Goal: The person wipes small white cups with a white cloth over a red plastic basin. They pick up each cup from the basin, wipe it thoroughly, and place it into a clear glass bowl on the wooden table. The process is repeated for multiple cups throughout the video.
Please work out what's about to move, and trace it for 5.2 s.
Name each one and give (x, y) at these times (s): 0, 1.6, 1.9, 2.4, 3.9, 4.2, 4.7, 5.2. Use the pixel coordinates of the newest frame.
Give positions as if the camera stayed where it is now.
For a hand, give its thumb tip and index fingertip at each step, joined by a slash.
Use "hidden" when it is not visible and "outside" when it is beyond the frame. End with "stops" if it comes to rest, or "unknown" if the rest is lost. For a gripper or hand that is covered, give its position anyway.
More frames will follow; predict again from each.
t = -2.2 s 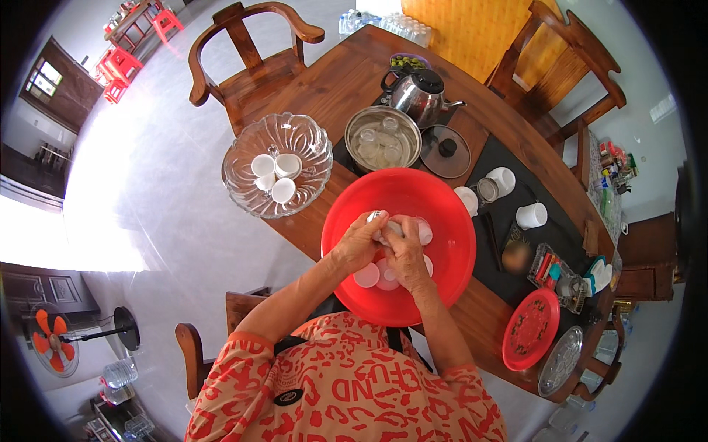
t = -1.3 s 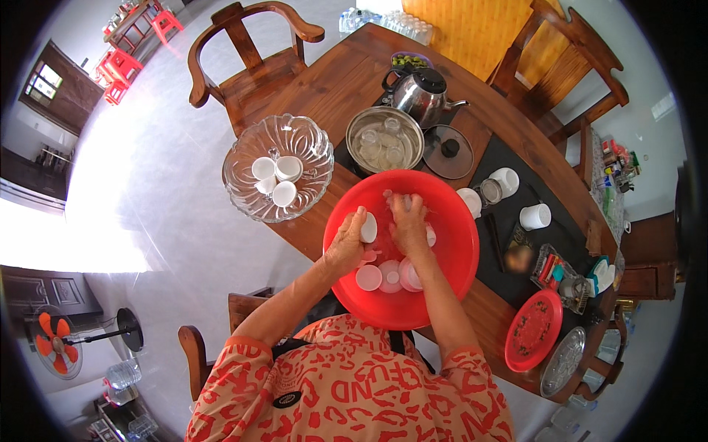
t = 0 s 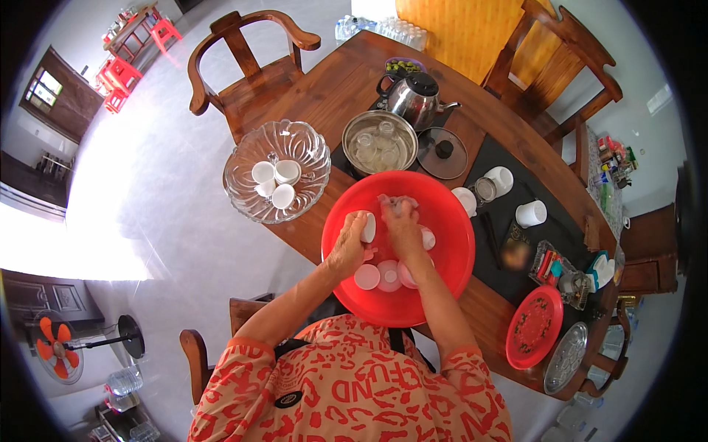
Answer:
white cloth: (397, 204) (406, 240) (396, 236) (402, 222) (407, 221) (401, 224) (390, 224) (389, 231)
small white cup: (367, 228) (390, 212) (366, 208) (268, 183) (284, 191) stops
small white cup: hidden hidden hidden hidden (384, 209) (376, 210) (381, 221) (381, 224)
left hand: (362, 214)/(372, 221) (406, 227)/(397, 198) (380, 220)/(367, 190) (284, 188)/(267, 172) (383, 213)/(380, 206) (368, 201)/(384, 205) (378, 207)/(395, 217) (374, 209)/(384, 220)
right hand: (391, 225)/(387, 199) (395, 246)/(391, 234) (402, 244)/(396, 229) (410, 230)/(409, 215) (405, 233)/(405, 222) (406, 231)/(407, 219) (388, 234)/(385, 222) (397, 235)/(390, 224)

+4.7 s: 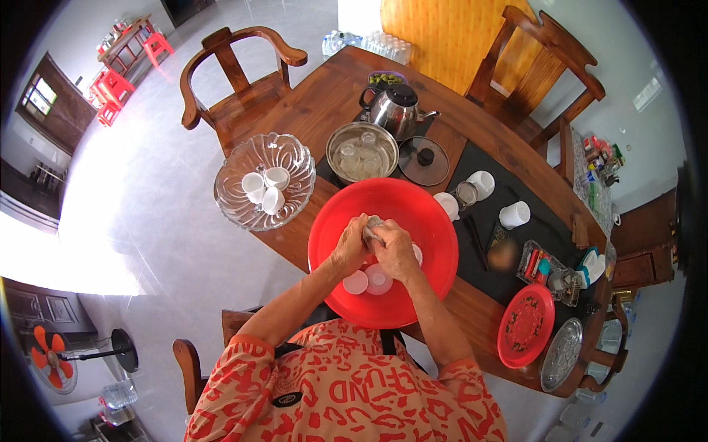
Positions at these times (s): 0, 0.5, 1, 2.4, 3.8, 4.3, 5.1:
white cloth: (374, 230) (374, 237) (383, 236) (399, 233) (381, 244) (400, 239) (396, 223)
small white cup: (366, 228) (366, 231) (356, 223) (357, 223) (357, 210) (256, 201) (257, 209)
wide white tea cup: (371, 230) (371, 230) (371, 230) (371, 230) (371, 230) (371, 230) (370, 247)
left hand: (362, 215)/(379, 224) (359, 217)/(369, 228) (346, 209)/(368, 218) (345, 210)/(361, 212) (362, 219)/(353, 199) (263, 203)/(252, 193) (372, 249)/(372, 230)
right hand: (373, 240)/(370, 229) (381, 241)/(374, 231) (386, 245)/(386, 231) (400, 239)/(403, 228) (386, 249)/(386, 238) (403, 243)/(405, 229) (396, 237)/(395, 224)

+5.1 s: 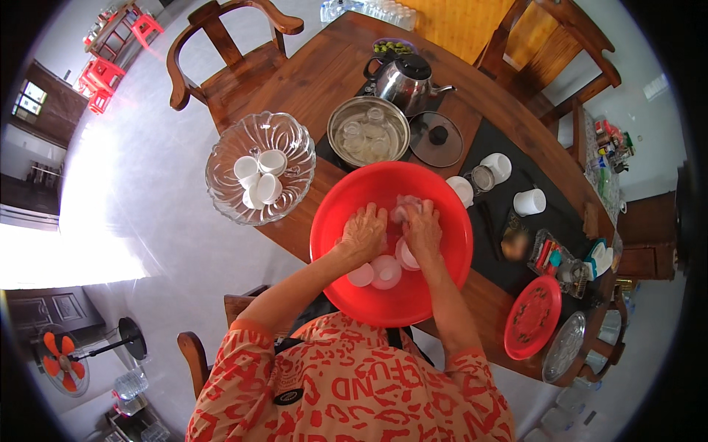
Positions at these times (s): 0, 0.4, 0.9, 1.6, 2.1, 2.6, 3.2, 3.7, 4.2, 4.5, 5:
white cloth: (406, 208) (406, 209) (372, 225) (396, 207) (400, 193) (372, 219) (392, 197) (391, 214) (388, 208) (379, 220) (372, 223)
wide white tea cup: (378, 239) (375, 228) (383, 210) (381, 207) (374, 216) (368, 217) (374, 208) (361, 215) (374, 221) (373, 219) (366, 217)
left hand: (380, 236)/(379, 217) (379, 233)/(370, 215) (370, 205)/(386, 206) (366, 203)/(377, 204) (360, 210)/(370, 208) (358, 205)/(367, 204) (362, 207)/(371, 205) (351, 196)/(363, 204) (363, 199)/(389, 204) (360, 198)/(380, 210) (356, 195)/(373, 211)
right hand: (405, 224)/(405, 209) (408, 222)/(409, 208) (378, 237)/(379, 217) (396, 221)/(399, 200) (399, 195)/(401, 183) (378, 241)/(373, 217) (392, 207)/(390, 185) (388, 225)/(384, 211) (389, 218)/(390, 199) (379, 235)/(376, 223) (382, 241)/(378, 228)

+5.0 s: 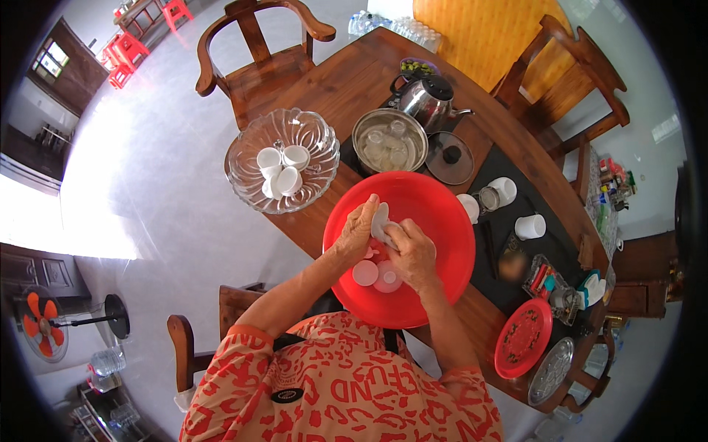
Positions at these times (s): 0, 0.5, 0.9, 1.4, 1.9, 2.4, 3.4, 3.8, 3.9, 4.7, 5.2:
white cloth: (383, 227) (393, 255) (393, 255) (393, 255) (393, 255) (393, 255) (393, 255) (390, 251) (388, 253) (384, 227) (395, 212)
wide white tea cup: (378, 220) (403, 212) (393, 222) (394, 214) (401, 210) (398, 218) (287, 180) (282, 177) stops
white funnel-shaped tea strainer: (368, 253) (368, 253) (368, 253) (368, 253) (368, 253) (368, 253) (368, 253) (368, 253) (368, 253) (373, 230) (384, 221)
left hand: (372, 198)/(385, 216) (385, 226)/(382, 226) (386, 232)/(382, 234) (392, 215)/(397, 222) (391, 213)/(388, 212) (388, 219)/(387, 209) (278, 179)/(268, 174) (322, 205)/(319, 198) (353, 243)/(355, 233) (385, 232)/(391, 225) (388, 225)/(393, 220)
right hand: (391, 244)/(389, 231) (414, 218)/(416, 209) (403, 221)/(402, 224) (404, 213)/(402, 213) (408, 213)/(403, 205) (413, 223)/(416, 211) (393, 209)/(389, 207) (404, 244)/(401, 232) (396, 253)/(394, 242) (389, 244)/(396, 223) (399, 227)/(408, 206)

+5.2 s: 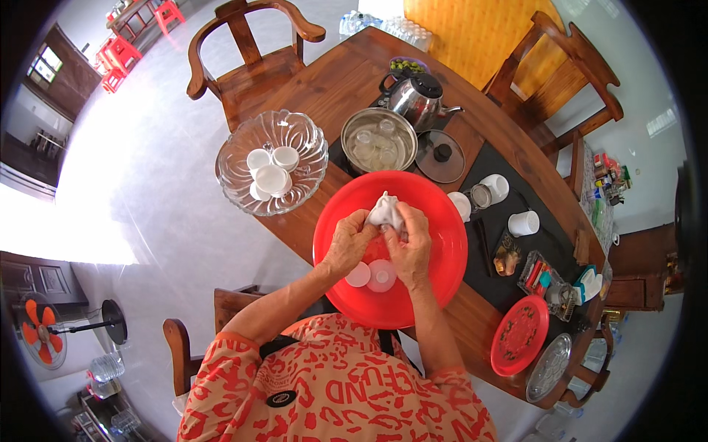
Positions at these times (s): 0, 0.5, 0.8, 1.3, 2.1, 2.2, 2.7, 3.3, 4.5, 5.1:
white cloth: (385, 212) (405, 212) (388, 224) (397, 215) (397, 209) (387, 218) (393, 219) (396, 224) (373, 233) (368, 230)
left hand: (378, 225)/(383, 220) (386, 234)/(392, 230) (383, 238)/(390, 233) (363, 214)/(375, 209) (371, 220)/(379, 221) (371, 220)/(380, 220) (365, 206)/(381, 204) (363, 204)/(385, 202) (356, 204)/(375, 221) (353, 200)/(372, 222)
right hand: (390, 227)/(398, 205) (404, 217)/(409, 204) (390, 230)/(393, 210) (388, 222)/(388, 211) (397, 214)/(400, 202) (390, 219)/(394, 205) (383, 236)/(393, 223) (394, 222)/(398, 218) (370, 237)/(371, 227) (365, 232)/(364, 220)

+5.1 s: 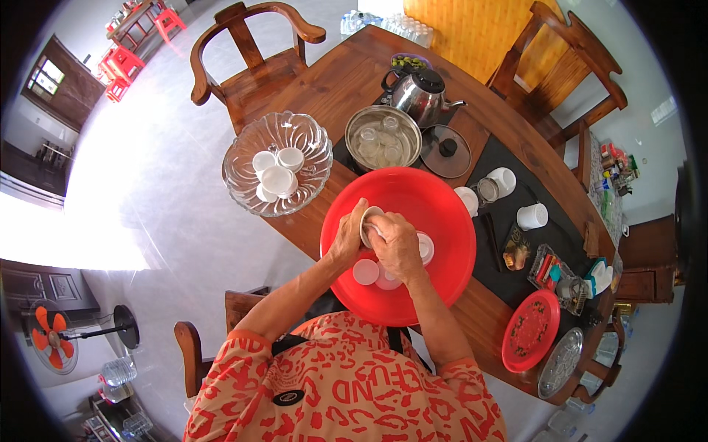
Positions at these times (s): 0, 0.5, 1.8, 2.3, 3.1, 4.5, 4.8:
white cloth: (375, 228) (375, 229) (386, 235) (400, 202) (389, 243) (391, 263) (391, 263)
white funnel-shaped tea strainer: (372, 224) (369, 222) (383, 224) (372, 227) (376, 211) (390, 214) (405, 226)
left hand: (359, 198)/(379, 219) (356, 197)/(373, 221) (372, 199)/(389, 219) (359, 203)/(377, 218) (372, 213)/(374, 196) (388, 233)/(387, 200) (400, 247)/(418, 224)
right hand: (372, 230)/(371, 218) (378, 230)/(375, 220) (390, 246)/(387, 227) (403, 210)/(403, 198) (391, 251)/(386, 233) (393, 221)/(387, 210) (402, 219)/(394, 209)

